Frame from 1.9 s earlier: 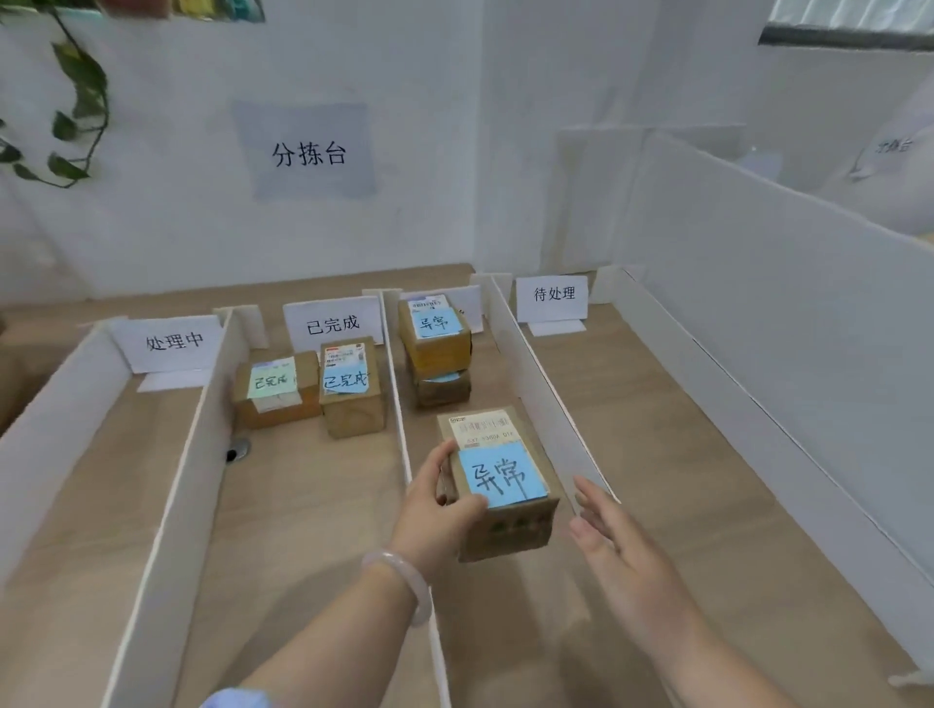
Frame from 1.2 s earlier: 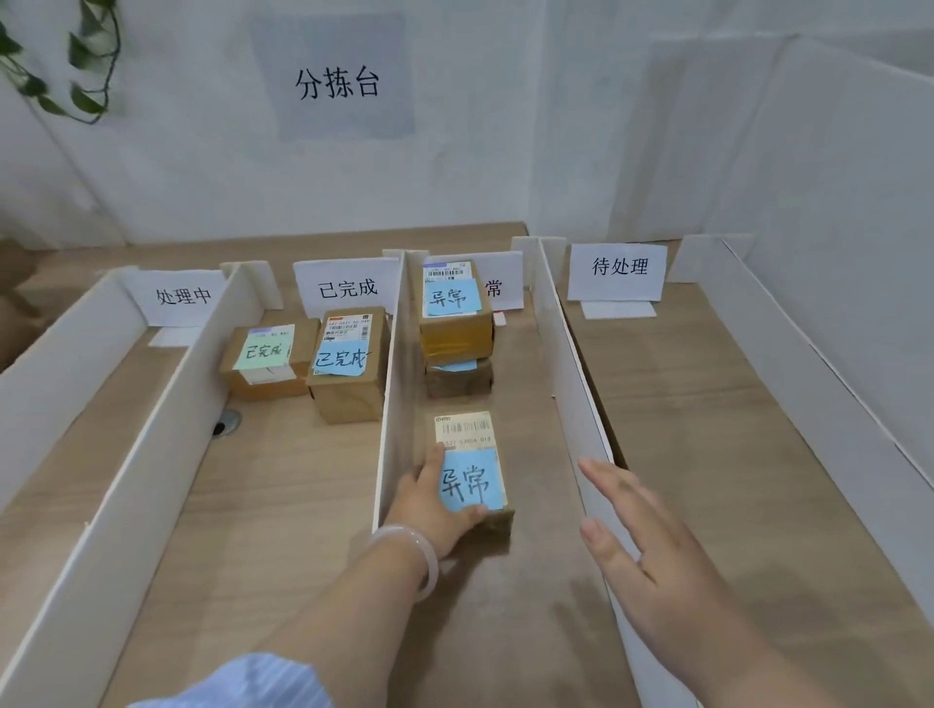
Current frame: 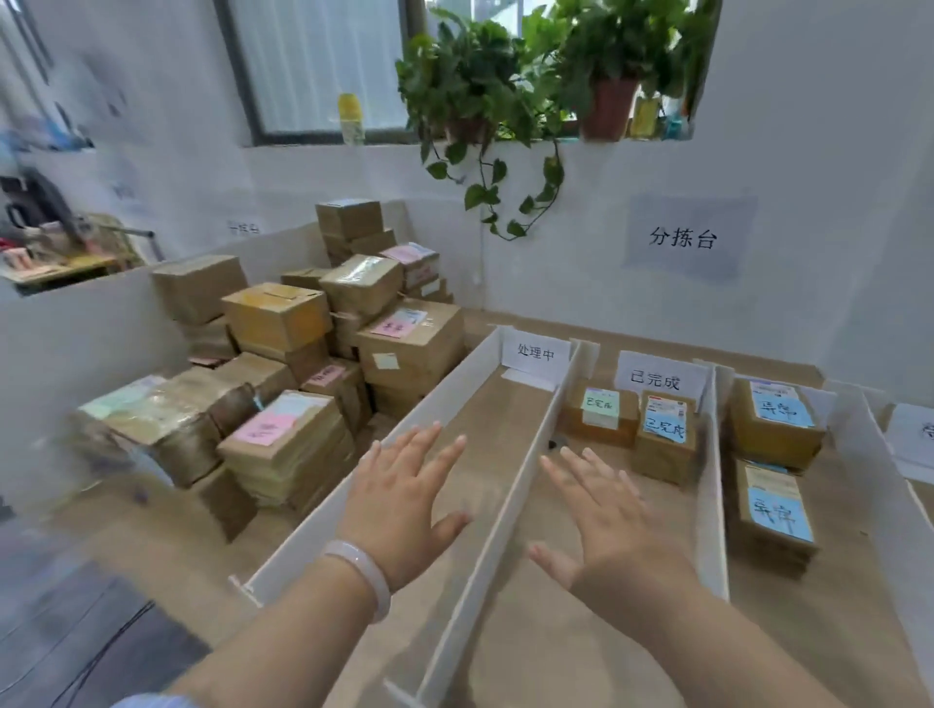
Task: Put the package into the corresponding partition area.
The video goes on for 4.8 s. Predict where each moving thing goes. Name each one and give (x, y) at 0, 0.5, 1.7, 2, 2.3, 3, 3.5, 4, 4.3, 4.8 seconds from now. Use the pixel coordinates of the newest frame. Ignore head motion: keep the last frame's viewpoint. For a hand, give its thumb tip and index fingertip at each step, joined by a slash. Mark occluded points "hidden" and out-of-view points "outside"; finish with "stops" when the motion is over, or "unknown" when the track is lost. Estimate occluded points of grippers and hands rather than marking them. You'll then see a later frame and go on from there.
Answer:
red-edged box with blue 已完成 note: (168, 434) (168, 434) (168, 434) (161, 436) (142, 422) (184, 388) (244, 452) (427, 604) (508, 593) (581, 469)
left hand: (469, 520)/(454, 454) (33, 568)/(53, 501) (124, 429)/(130, 390) (125, 423)/(141, 388) (105, 392)/(126, 370) (102, 404)/(104, 342) (163, 448)/(188, 391) (311, 643)/(373, 534) (432, 613)/(468, 527) (563, 465)/(562, 429)
right hand: (538, 544)/(545, 445) (53, 598)/(109, 489) (141, 436)/(199, 408) (121, 441)/(191, 407) (106, 432)/(159, 395) (143, 400)/(191, 409) (193, 466)/(231, 471) (379, 651)/(442, 634) (480, 623)/(539, 597) (602, 493)/(642, 474)

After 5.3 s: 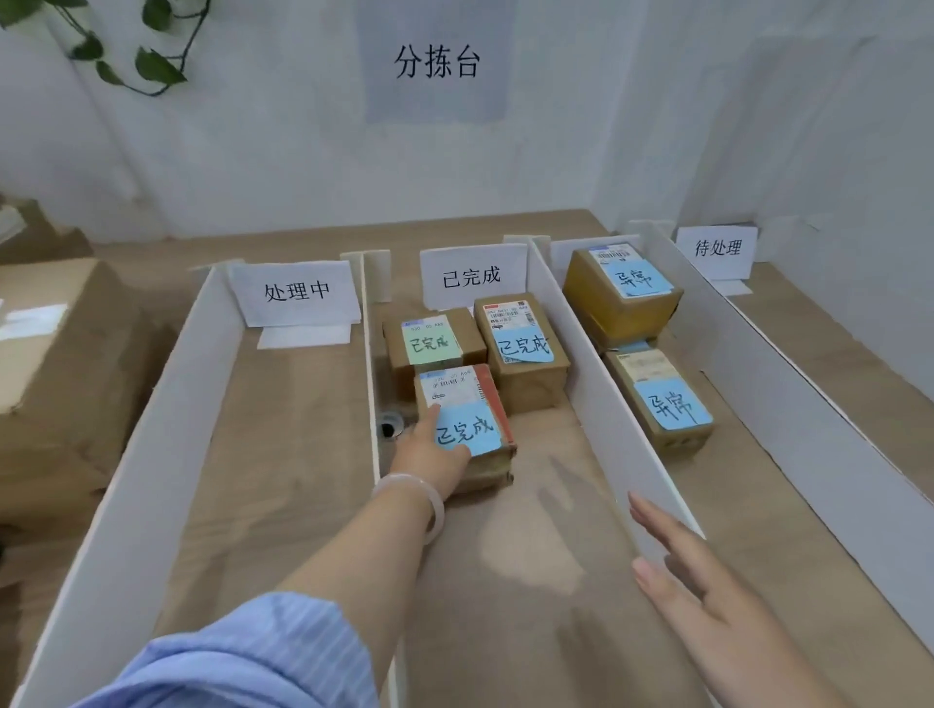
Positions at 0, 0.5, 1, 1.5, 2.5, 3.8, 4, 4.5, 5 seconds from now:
flat printed box with green 已完成 note: hidden hidden hidden hidden hidden hidden hidden outside (601, 518)
left hand: (459, 445)/(434, 397) (507, 504)/(484, 429) outside unknown
right hand: (643, 569)/(638, 481) (621, 649)/(626, 531) outside unknown

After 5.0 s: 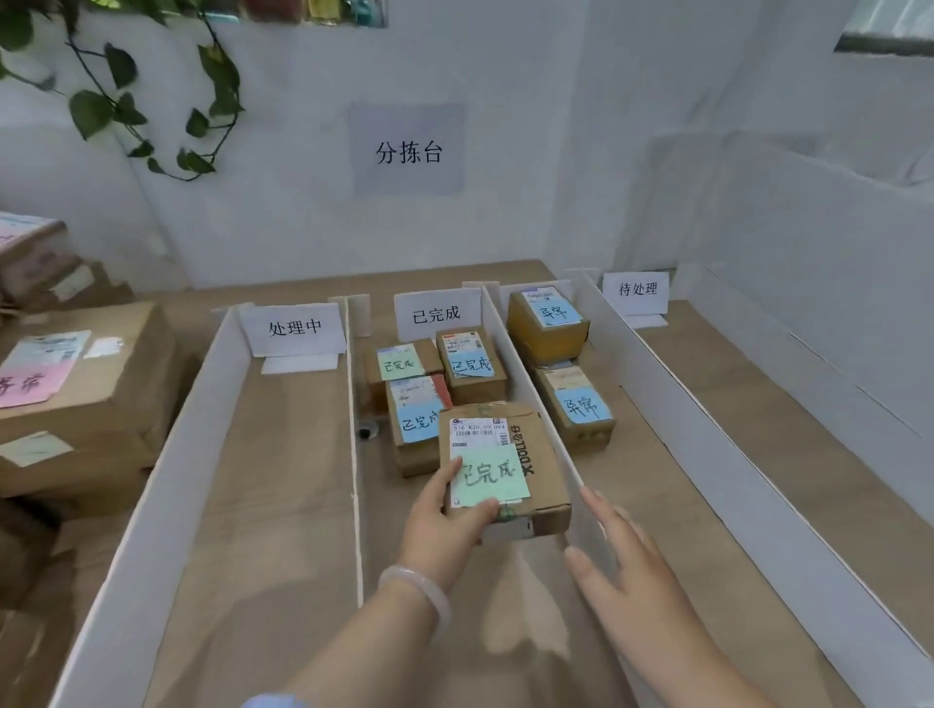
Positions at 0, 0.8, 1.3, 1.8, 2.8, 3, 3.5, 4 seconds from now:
flat printed box with green 已完成 note: (504, 470) (492, 430) (491, 446) (485, 441) stops
left hand: (493, 507)/(463, 459) (487, 453)/(462, 418) (491, 467)/(464, 439) (499, 460)/(465, 427) outside outside outside outside
right hand: (568, 546)/(580, 480) (564, 473)/(566, 426) (564, 475)/(557, 433) (559, 489)/(556, 440) outside outside outside outside

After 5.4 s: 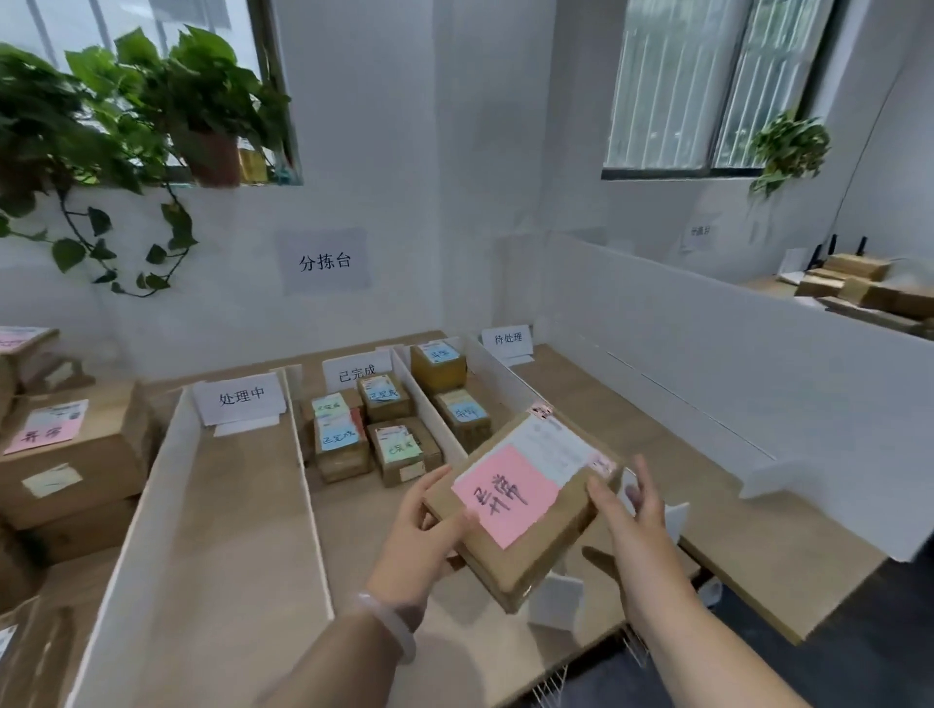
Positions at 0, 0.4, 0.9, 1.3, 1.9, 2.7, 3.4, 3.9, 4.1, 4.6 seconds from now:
box with pink 异常 note and red-numbered white label: (522, 501) (575, 460) (542, 404) (517, 383) (528, 389) (544, 414) (537, 395) (537, 382) (528, 373) (516, 359)
left hand: (483, 516)/(457, 471) (555, 468)/(511, 422) (529, 422)/(490, 387) (511, 403)/(474, 379) (527, 420)/(488, 403) (548, 466)/(528, 443) (546, 433)/(526, 414) (553, 445)/(532, 419) (544, 429)/(524, 405) (524, 403)/(507, 386)
right hand: (590, 477)/(630, 452) (622, 463)/(635, 457) (575, 411)/(590, 409) (548, 381)/(554, 382) (571, 433)/(560, 422) (585, 439)/(565, 414) (581, 440)/(565, 412) (578, 437)/(564, 408) (574, 437)/(562, 407) (577, 429)/(571, 393)

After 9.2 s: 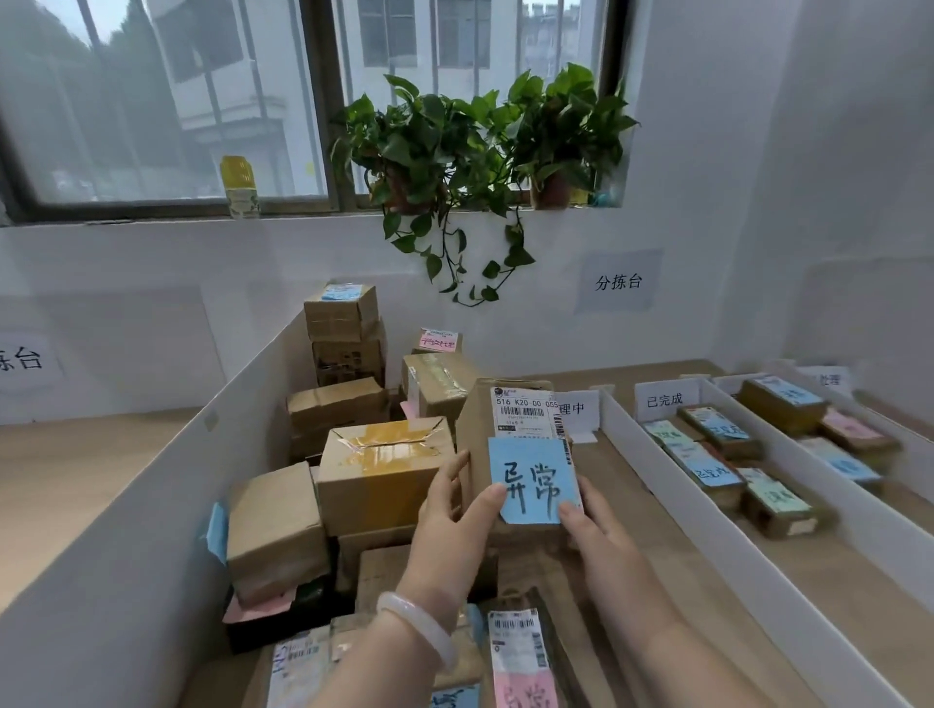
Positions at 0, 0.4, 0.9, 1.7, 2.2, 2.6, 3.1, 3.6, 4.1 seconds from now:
clear-taped box with white barcode label and blue 异常 note: (518, 455) (721, 526) outside outside (928, 455) (870, 427) (864, 438) (864, 438) hidden
left hand: (502, 483)/(471, 447) (708, 551)/(662, 487) outside outside outside/(903, 439) (901, 421)/(855, 416) outside/(891, 432) outside/(876, 527) outside
right hand: (555, 496)/(555, 463) (771, 563)/(792, 512) outside outside outside outside outside outside/(933, 483) outside/(803, 671)

